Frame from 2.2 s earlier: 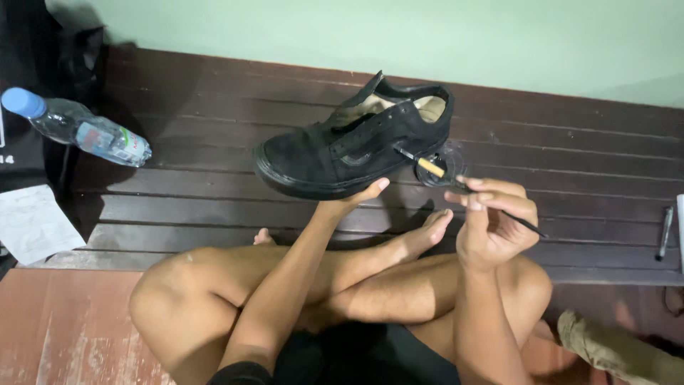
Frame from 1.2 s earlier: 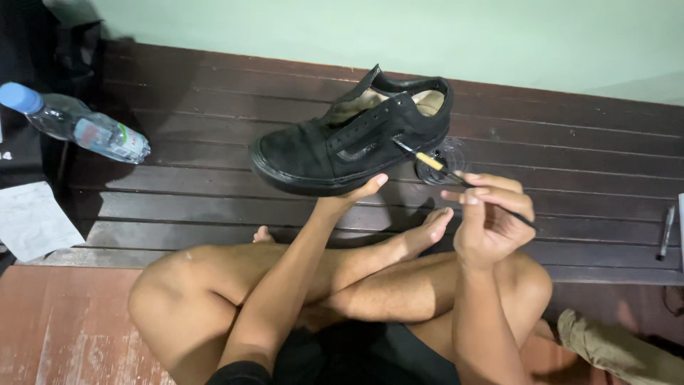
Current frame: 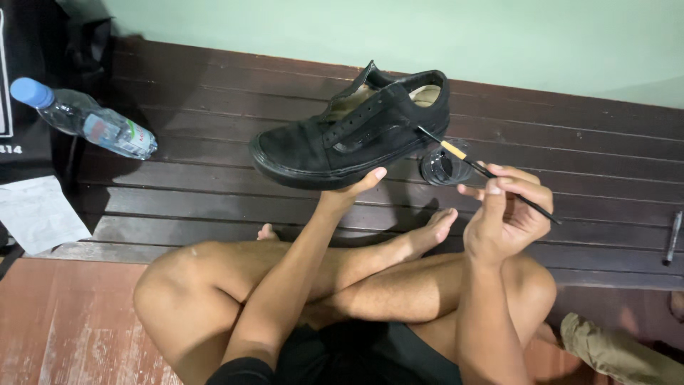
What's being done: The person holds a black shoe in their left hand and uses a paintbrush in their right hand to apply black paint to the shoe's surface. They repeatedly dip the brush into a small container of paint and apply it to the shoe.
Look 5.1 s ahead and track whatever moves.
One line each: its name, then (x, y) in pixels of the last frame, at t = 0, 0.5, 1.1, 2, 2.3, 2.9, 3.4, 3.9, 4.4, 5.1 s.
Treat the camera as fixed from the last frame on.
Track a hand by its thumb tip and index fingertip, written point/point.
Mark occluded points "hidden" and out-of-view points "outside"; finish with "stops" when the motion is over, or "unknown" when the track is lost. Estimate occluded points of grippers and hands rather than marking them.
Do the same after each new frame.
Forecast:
black sneaker: (353, 133) (350, 130) (331, 121) (323, 119) (322, 121) (321, 122) (338, 126) (342, 129) stops
black paintbrush with yellow band: (488, 174) (475, 171) (539, 158) (471, 158) (472, 160) (478, 156) (530, 161) (493, 157) stops
left hand: (388, 170)/(358, 130) (383, 166)/(347, 127) (366, 153)/(335, 122) (356, 145)/(327, 115) (354, 141)/(333, 115) (353, 150)/(327, 119) (368, 157)/(343, 126) (375, 162)/(341, 125) (376, 162)/(345, 126) (367, 159)/(339, 125)
right hand: (499, 178)/(504, 188) (482, 176)/(488, 185) (552, 156)/(555, 158) (472, 160)/(470, 158) (471, 161)/(469, 158) (476, 157)/(477, 156) (547, 170)/(553, 171) (513, 164)/(521, 168) (507, 159)/(513, 163) (510, 156)/(518, 162)

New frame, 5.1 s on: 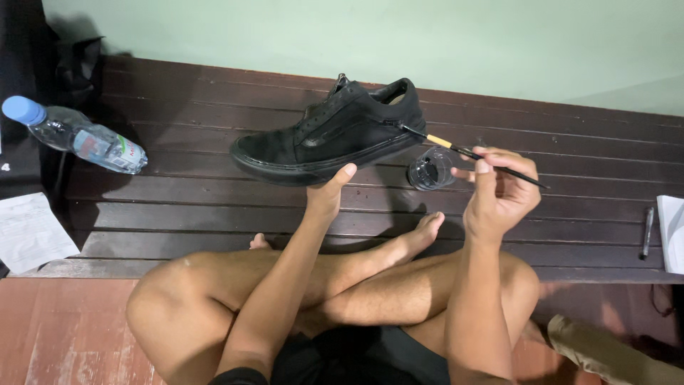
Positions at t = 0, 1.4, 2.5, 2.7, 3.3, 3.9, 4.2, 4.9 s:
black paintbrush with yellow band: (470, 155) (472, 156) (458, 156) (458, 156) (467, 158) (461, 158) (482, 155) (486, 151)
right hand: (485, 158)/(493, 163) (483, 156)/(490, 160) (473, 158)/(480, 162) (471, 158)/(476, 164) (481, 161)/(487, 165) (471, 158)/(479, 163) (497, 156)/(503, 159) (500, 152)/(507, 153)

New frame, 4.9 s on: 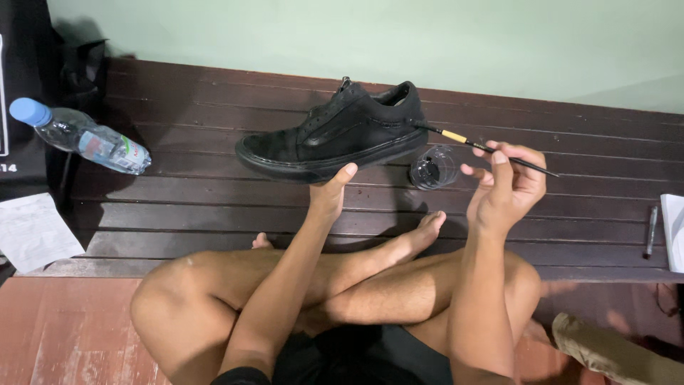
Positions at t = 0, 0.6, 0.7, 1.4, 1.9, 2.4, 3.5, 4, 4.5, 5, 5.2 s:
black sneaker: (336, 134) (340, 145) (341, 148) (348, 146) (341, 145) (342, 145) (339, 145) (337, 143) (338, 142) stops
black paintbrush with yellow band: (485, 150) (437, 171) (434, 174) (452, 168) (455, 173) (448, 173) (468, 171) (456, 171) (459, 167) (474, 162) (468, 164)
left hand: (358, 165)/(328, 131) (373, 177)/(343, 146) (377, 178)/(349, 147) (388, 180)/(357, 152) (382, 177)/(357, 150) (382, 181)/(352, 151) (374, 176)/(341, 148) (372, 178)/(341, 146) (369, 178)/(339, 145) (362, 171)/(333, 140) (361, 171)/(334, 140)
right hand: (500, 151)/(507, 151) (447, 172)/(458, 177) (438, 176)/(450, 181) (463, 169)/(472, 173) (465, 173)/(475, 178) (459, 175)/(467, 180) (484, 173)/(490, 178) (465, 175)/(473, 182) (470, 170)/(478, 176) (485, 163)/(492, 169) (486, 166)/(493, 170)

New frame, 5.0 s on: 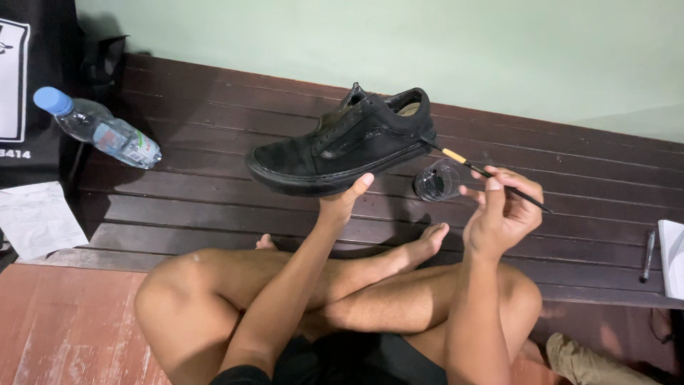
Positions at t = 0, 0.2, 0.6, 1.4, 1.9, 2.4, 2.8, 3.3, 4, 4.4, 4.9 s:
black sneaker: (344, 144) (346, 144) (347, 143) (356, 156) (353, 156) (352, 155) (352, 155) (349, 155) (355, 152) (353, 153) (349, 151)
black paintbrush with yellow band: (485, 174) (480, 176) (485, 176) (437, 203) (445, 206) (435, 205) (446, 199) (438, 197) (466, 185) (471, 182) (470, 188)
left hand: (372, 177)/(345, 145) (371, 177)/(346, 145) (369, 176)/(345, 150) (404, 186)/(388, 164) (401, 183)/(384, 162) (404, 179)/(380, 155) (406, 180)/(386, 157) (403, 184)/(380, 157) (401, 183)/(379, 156) (395, 182)/(368, 155) (392, 180)/(366, 155)
right hand: (497, 176)/(503, 182) (497, 178)/(504, 183) (505, 182)/(511, 186) (447, 210)/(457, 214) (452, 211)/(460, 214) (439, 208)/(449, 215) (454, 204)/(463, 210) (445, 201)/(456, 208) (477, 187)/(485, 190) (485, 187)/(492, 191) (485, 191)/(491, 196)

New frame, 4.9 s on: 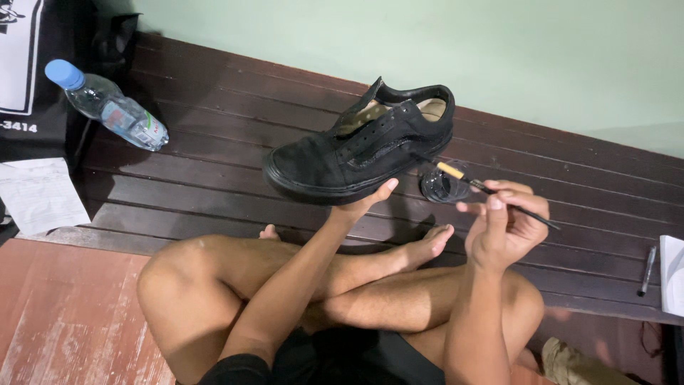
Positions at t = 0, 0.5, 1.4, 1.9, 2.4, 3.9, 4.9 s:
black paintbrush with yellow band: (484, 189) (479, 189) (487, 183) (491, 184) (494, 180) (537, 183) (471, 181)
left hand: (401, 178)/(377, 152) (401, 175)/(373, 146) (389, 178)/(363, 145) (386, 180)/(358, 147) (382, 179)/(348, 143) (380, 169)/(352, 136) (379, 170)/(355, 138)
right hand: (500, 194)/(506, 199) (495, 195)/(499, 199) (508, 192)/(511, 197) (508, 193)/(513, 197) (513, 188)/(520, 192) (545, 182)/(549, 181) (469, 183)/(469, 179)

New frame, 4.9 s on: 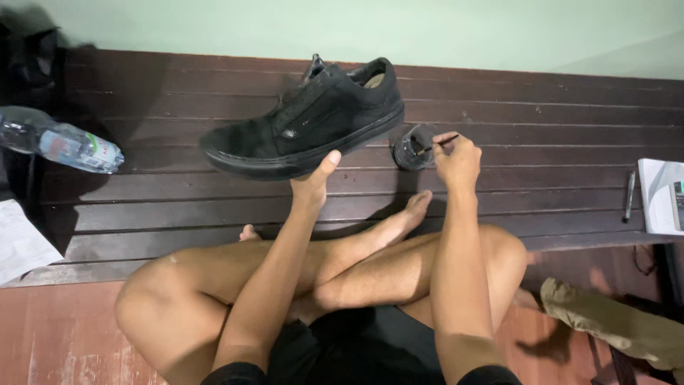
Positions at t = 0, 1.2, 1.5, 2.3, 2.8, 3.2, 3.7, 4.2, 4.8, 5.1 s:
black sneaker: (308, 123) (315, 133) stops
black paintbrush with yellow band: (439, 144) (409, 192) (405, 190) (414, 187) (409, 188) (412, 185) (413, 185) (414, 184) (424, 177) (429, 171)
left hand: (341, 151)/(310, 122) (370, 144)/(347, 110) (370, 145)/(346, 112) (371, 146)/(347, 114) (372, 147)/(348, 115) (372, 149)/(348, 117) stops
right hand: (437, 147)/(436, 143) (423, 199)/(434, 202) (411, 195)/(423, 197) (427, 189)/(435, 191) (417, 190)/(427, 193) (424, 186)/(433, 189) (415, 187)/(427, 192) (418, 188)/(430, 191) (434, 180)/(444, 184) (443, 171)/(452, 175)

